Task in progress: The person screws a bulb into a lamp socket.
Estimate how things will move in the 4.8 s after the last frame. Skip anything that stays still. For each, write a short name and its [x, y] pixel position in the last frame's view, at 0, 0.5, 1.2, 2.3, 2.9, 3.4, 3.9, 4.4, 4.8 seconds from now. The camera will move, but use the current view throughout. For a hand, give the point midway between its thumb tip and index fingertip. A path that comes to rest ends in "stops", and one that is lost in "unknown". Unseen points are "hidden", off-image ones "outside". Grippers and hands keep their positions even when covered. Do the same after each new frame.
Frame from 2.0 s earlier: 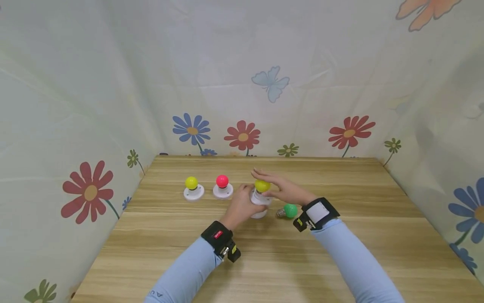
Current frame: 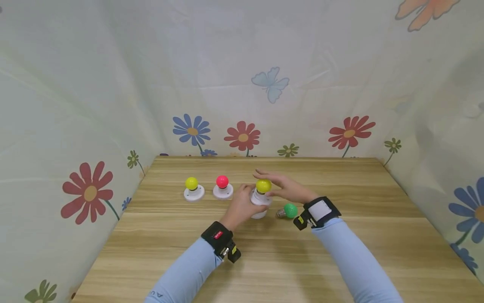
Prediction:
yellow light bulb: [263, 186] [266, 185] [265, 184] [263, 183] [262, 182] [256, 179] [232, 171] [208, 196] [209, 198]
white round lamp socket: [261, 199] [264, 201] [263, 199] [259, 198] [259, 197] [256, 194] [234, 182] [212, 203] [212, 206]
left hand: [266, 195] [269, 195] [269, 195] [267, 195] [267, 194] [260, 191] [240, 181] [217, 202] [216, 205]
right hand: [262, 185] [264, 187] [262, 185] [260, 181] [261, 178] [305, 170] [304, 198] [299, 195] [299, 195]

